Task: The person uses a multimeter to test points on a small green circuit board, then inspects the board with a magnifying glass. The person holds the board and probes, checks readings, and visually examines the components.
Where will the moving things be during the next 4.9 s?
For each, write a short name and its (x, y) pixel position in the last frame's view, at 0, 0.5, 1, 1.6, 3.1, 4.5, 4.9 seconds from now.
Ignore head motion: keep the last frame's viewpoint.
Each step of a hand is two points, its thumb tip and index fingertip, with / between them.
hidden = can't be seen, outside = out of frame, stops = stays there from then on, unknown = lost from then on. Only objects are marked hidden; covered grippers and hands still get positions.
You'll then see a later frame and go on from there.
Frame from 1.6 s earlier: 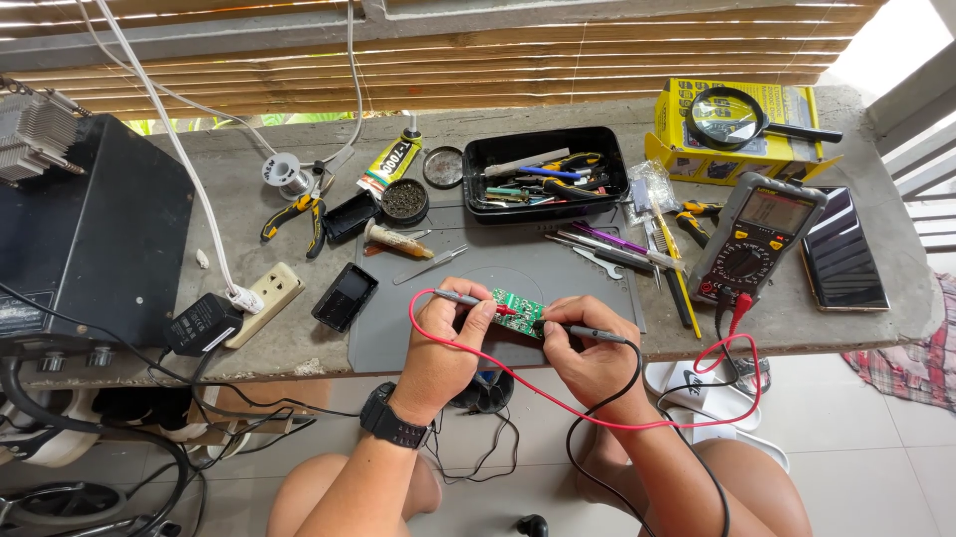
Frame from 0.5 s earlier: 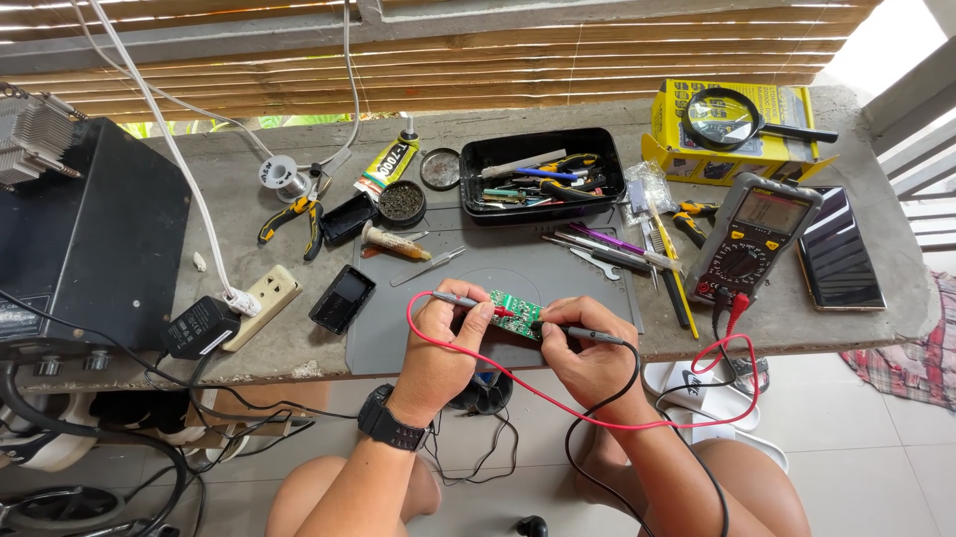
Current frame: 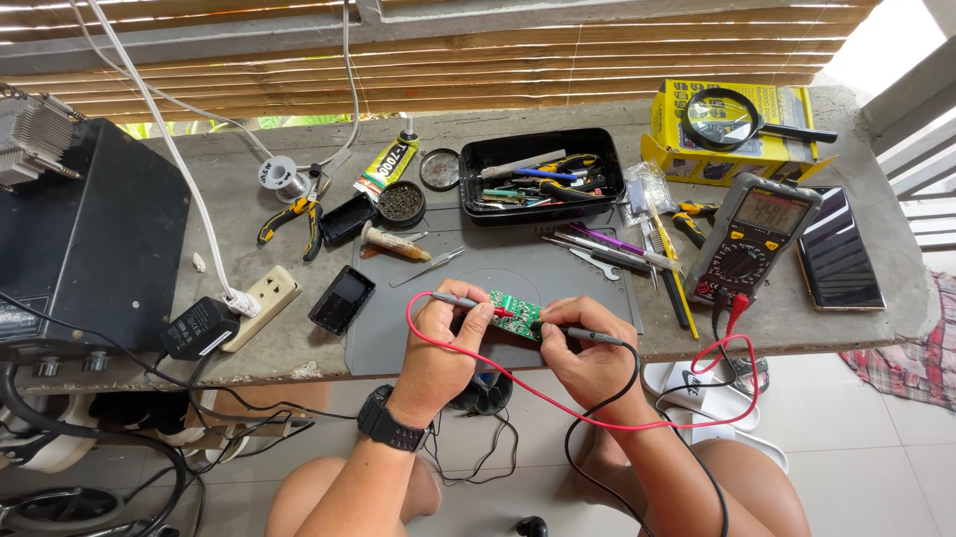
small green circuit board: (515, 315) (515, 314) (510, 310) (510, 310) (510, 310) (490, 307) (463, 337)
multimeter probe with red lead: (471, 303) (470, 304) (449, 313) (529, 443) hidden (485, 432) (485, 432)
multimeter probe with black lead: (587, 334) (586, 333) (617, 322) (551, 453) (526, 423) (460, 459) (460, 459)
left hand: (488, 303)/(486, 305) (487, 302)/(486, 304) (466, 305)/(467, 307) (551, 424)/(531, 431) (476, 315)/(477, 326) (436, 344)/(423, 304) (442, 355)/(430, 314)
right hand: (548, 326)/(544, 321) (548, 326)/(544, 321) (574, 308)/(569, 306) (523, 382)/(511, 391) (545, 373)/(528, 422) (510, 328)/(514, 265) (486, 355)/(495, 291)

